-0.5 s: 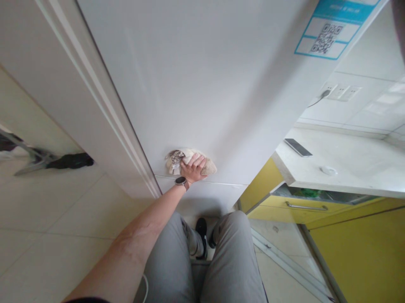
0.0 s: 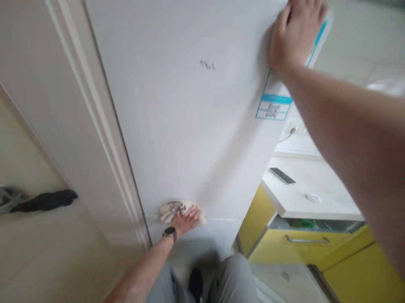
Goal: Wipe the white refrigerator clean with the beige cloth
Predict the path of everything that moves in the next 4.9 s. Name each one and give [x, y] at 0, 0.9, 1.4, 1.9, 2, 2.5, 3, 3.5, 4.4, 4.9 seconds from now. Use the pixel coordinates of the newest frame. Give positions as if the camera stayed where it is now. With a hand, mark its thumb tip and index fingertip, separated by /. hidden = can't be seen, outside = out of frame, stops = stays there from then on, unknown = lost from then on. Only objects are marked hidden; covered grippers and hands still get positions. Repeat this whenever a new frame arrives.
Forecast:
beige patterned cloth: [181, 211] [198, 51] [214, 37] [211, 59] [211, 64] [214, 80] [214, 87] [216, 95] [217, 103] [218, 117]
left hand: [195, 221]/[200, 213] [222, 24]/[207, 10] [249, 34]/[241, 0] [246, 57]/[235, 25] [246, 61]/[234, 33] [247, 80]/[234, 54] [244, 90]/[235, 64] [243, 99]/[238, 74] [243, 111]/[238, 89] [240, 126]/[240, 103]
right hand: [282, 14]/[284, 10] [280, 25]/[275, 26] [280, 21]/[274, 26] [278, 21]/[278, 22] stops

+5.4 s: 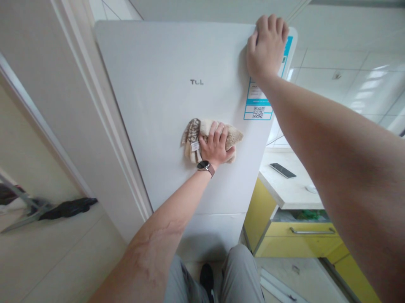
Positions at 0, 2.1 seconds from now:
beige patterned cloth: [211, 141] [193, 216]
left hand: [233, 145]/[228, 127] [204, 227]/[208, 219]

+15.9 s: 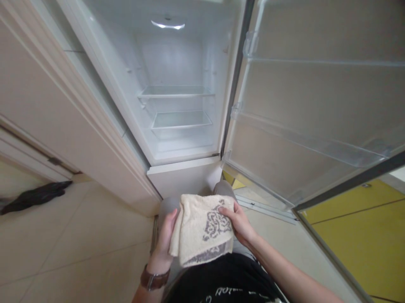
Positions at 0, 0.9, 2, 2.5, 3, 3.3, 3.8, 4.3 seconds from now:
beige patterned cloth: [203, 228] [205, 225] [205, 220] [203, 211] [209, 230] [210, 212] [230, 150] [215, 158]
white upper refrigerator door: [310, 105] [310, 105] [310, 105] [310, 105] [310, 105] [310, 105] [327, 98] [321, 104]
left hand: [183, 211]/[195, 206] [197, 208]/[204, 205] [186, 207]/[197, 207] [192, 205]/[204, 202] [200, 212]/[210, 211] [204, 201]/[205, 197] [230, 161]/[230, 152] [218, 155]/[220, 158]
right hand: [220, 209]/[222, 203] [217, 239]/[218, 206] [227, 202]/[223, 210] [205, 243]/[193, 225] [221, 218]/[220, 208] [242, 198]/[243, 191] [258, 189]/[260, 186] [256, 191]/[256, 188]

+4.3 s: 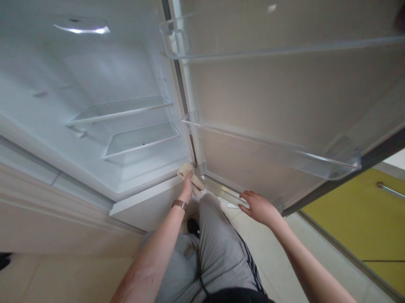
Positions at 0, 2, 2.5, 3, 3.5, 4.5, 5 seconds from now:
beige patterned cloth: [190, 174] [221, 183] [212, 165] [227, 188] hidden [246, 197] [221, 181]
white upper refrigerator door: [278, 105] [296, 100] [294, 100] [294, 100] [294, 102] [295, 101] [291, 99]
left hand: [192, 171]/[196, 172] [221, 184]/[216, 185] [212, 165]/[206, 169] [234, 191]/[227, 189] unknown
right hand: [240, 204]/[240, 200] [259, 212]/[265, 225] [259, 212]/[266, 225] [256, 217]/[261, 229] [253, 218]/[259, 231] [260, 213]/[266, 225] [260, 211]/[267, 223]

